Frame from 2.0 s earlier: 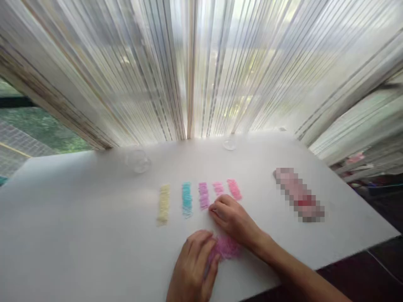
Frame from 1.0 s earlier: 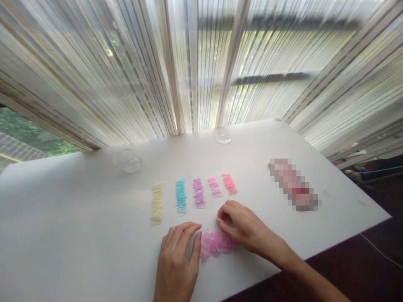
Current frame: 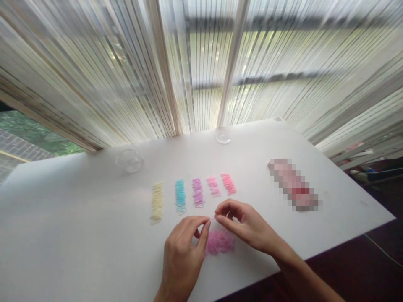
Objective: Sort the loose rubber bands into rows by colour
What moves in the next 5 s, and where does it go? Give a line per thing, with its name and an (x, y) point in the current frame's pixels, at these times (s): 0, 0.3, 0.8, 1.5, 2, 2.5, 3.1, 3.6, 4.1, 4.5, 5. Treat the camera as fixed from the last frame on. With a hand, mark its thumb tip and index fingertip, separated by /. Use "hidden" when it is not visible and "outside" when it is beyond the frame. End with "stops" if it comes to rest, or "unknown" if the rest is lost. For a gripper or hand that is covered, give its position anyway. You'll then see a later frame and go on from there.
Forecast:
light pink rubber band: (213, 218) (221, 199) (217, 198) (217, 198) (217, 198) (217, 198) hidden hidden hidden hidden hidden
light pink rubber band: hidden hidden hidden hidden hidden hidden (203, 235) (203, 230) (220, 197) (219, 196) hidden
light pink rubber band: hidden hidden hidden hidden hidden hidden (226, 235) (233, 230) (237, 208) (236, 206) (221, 196)
left hand: (207, 224)/(210, 222) (201, 227)/(203, 223) (195, 234)/(198, 230) (198, 236)/(203, 243) (196, 237)/(203, 232) (195, 242)/(203, 240) (200, 240)/(203, 241) (199, 234)/(202, 234) (215, 199)/(216, 199) (214, 202)/(213, 198) (202, 241)/(206, 234)
right hand: (217, 217)/(216, 217) (225, 201)/(222, 202) (229, 204)/(224, 204) (215, 228)/(209, 233) (218, 228)/(217, 236) (219, 228)/(214, 232) (231, 242)/(228, 241) (236, 231)/(237, 237) (241, 209)/(239, 212) (239, 208)/(237, 210) (225, 195)/(220, 196)

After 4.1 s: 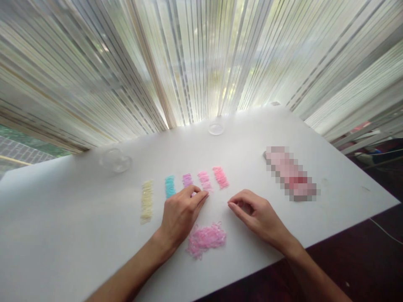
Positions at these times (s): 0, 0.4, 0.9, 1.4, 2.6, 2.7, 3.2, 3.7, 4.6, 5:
light pink rubber band: (227, 203) (226, 201) (210, 192) hidden hidden hidden hidden hidden hidden hidden
light pink rubber band: hidden hidden hidden hidden (213, 221) (215, 223) (208, 194) (206, 195) hidden hidden
left hand: (204, 195)/(206, 195) (201, 199)/(202, 194) (188, 240)/(194, 232) (187, 238)/(190, 232) (189, 242)/(193, 234) (188, 243)/(193, 235) (185, 245)/(189, 239) stops
right hand: (231, 204)/(229, 207) (229, 203)/(227, 205) (215, 190)/(210, 191) (224, 225)/(220, 229) (223, 223)/(214, 224) (221, 222)/(216, 226) (213, 191)/(211, 193) (219, 209)/(214, 211) (224, 224)/(216, 230) (225, 226)/(222, 231)

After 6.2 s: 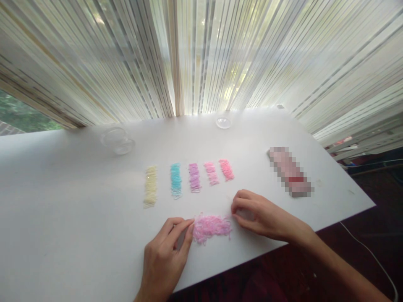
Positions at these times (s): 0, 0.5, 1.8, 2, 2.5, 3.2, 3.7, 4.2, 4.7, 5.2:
light pink rubber band: (230, 215) (231, 217) (219, 181) hidden hidden hidden hidden hidden hidden hidden
purple rubber band: hidden hidden hidden hidden hidden hidden (229, 235) (228, 218) (197, 190) hidden
right hand: (237, 216)/(235, 218) (238, 217)/(233, 218) (225, 180)/(222, 183) (235, 210)/(230, 210) (218, 193)/(216, 197) (214, 195)/(210, 198) (232, 237)/(234, 240) (235, 218)/(233, 221) (199, 189)/(199, 190) (238, 231)/(232, 231)

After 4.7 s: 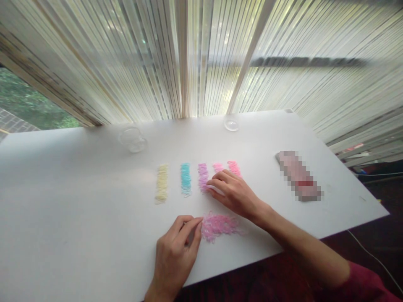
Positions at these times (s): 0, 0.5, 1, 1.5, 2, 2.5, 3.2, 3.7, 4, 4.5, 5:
purple rubber band: hidden hidden hidden (236, 229) (209, 202) (205, 194) stops
light pink rubber band: hidden hidden hidden hidden hidden (236, 215) (228, 211) (227, 180) hidden hidden hidden
light pink rubber band: hidden hidden hidden hidden hidden hidden hidden (246, 234) (246, 234) (246, 234) (251, 218)
left hand: (199, 226)/(203, 221) (202, 222)/(203, 216) (223, 233)/(226, 225) (233, 230)/(237, 229) (209, 203)/(208, 202) (202, 195)/(200, 191) (196, 219)/(198, 217) stops
right hand: (209, 188)/(208, 189) (246, 231)/(241, 230) (247, 232)/(243, 233) (244, 230)/(242, 232) (248, 225)/(243, 225) (242, 218)/(234, 217) (234, 213)/(229, 213) (230, 178)/(228, 183) (239, 182)/(233, 183) (253, 236)/(248, 234) (254, 218)/(249, 222)

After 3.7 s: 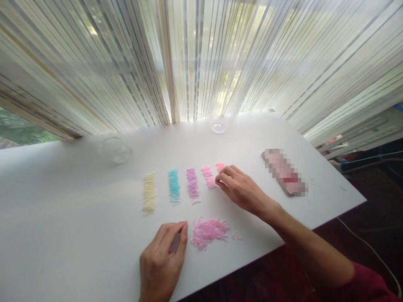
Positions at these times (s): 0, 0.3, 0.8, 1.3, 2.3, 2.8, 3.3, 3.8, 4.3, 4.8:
light pink rubber band: (237, 238) (237, 238) (237, 238) (240, 221) (226, 223) (230, 222) (215, 181) (215, 181) (216, 182) (224, 177)
left hand: (184, 230)/(187, 226) (184, 230)/(187, 227) (188, 229)/(190, 225) (188, 230)/(190, 225) (190, 232)/(192, 224) (190, 231)/(191, 224) (188, 232)/(191, 225) (183, 219)/(193, 209) (183, 216)/(193, 202) (186, 226)/(193, 218)
right hand: (218, 182)/(216, 186) (226, 185)/(222, 187) (244, 238)/(239, 237) (244, 220)/(239, 225) (232, 227)/(226, 226) (236, 222)/(232, 224) (219, 181)/(216, 183) (219, 181)/(216, 184) (221, 182)/(218, 184) (228, 180)/(223, 180)

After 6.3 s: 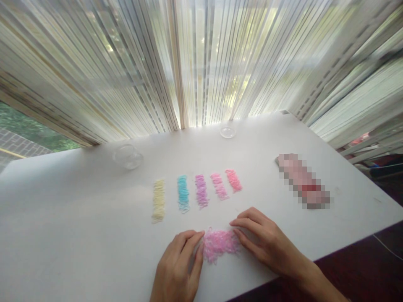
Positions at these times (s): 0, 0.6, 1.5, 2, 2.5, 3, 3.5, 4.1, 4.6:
purple rubber band: hidden (218, 234) (204, 203) (204, 207) hidden hidden hidden hidden hidden
purple rubber band: hidden hidden hidden hidden (221, 235) (217, 232) (207, 207) stops
left hand: (199, 246)/(205, 234) (206, 243)/(210, 239) (209, 243)/(214, 239) (206, 240)/(210, 239) (216, 241)/(220, 237) (212, 237)/(218, 234) (206, 209)/(205, 209) (216, 226)/(218, 220) (224, 236)/(228, 230)
right hand: (238, 230)/(230, 228) (224, 235)/(221, 239) (210, 205)/(204, 205) (233, 240)/(226, 239) (232, 240)/(226, 241) (239, 229)/(231, 227) (239, 235)/(234, 236) (241, 240)/(239, 243) (240, 237)/(237, 240)

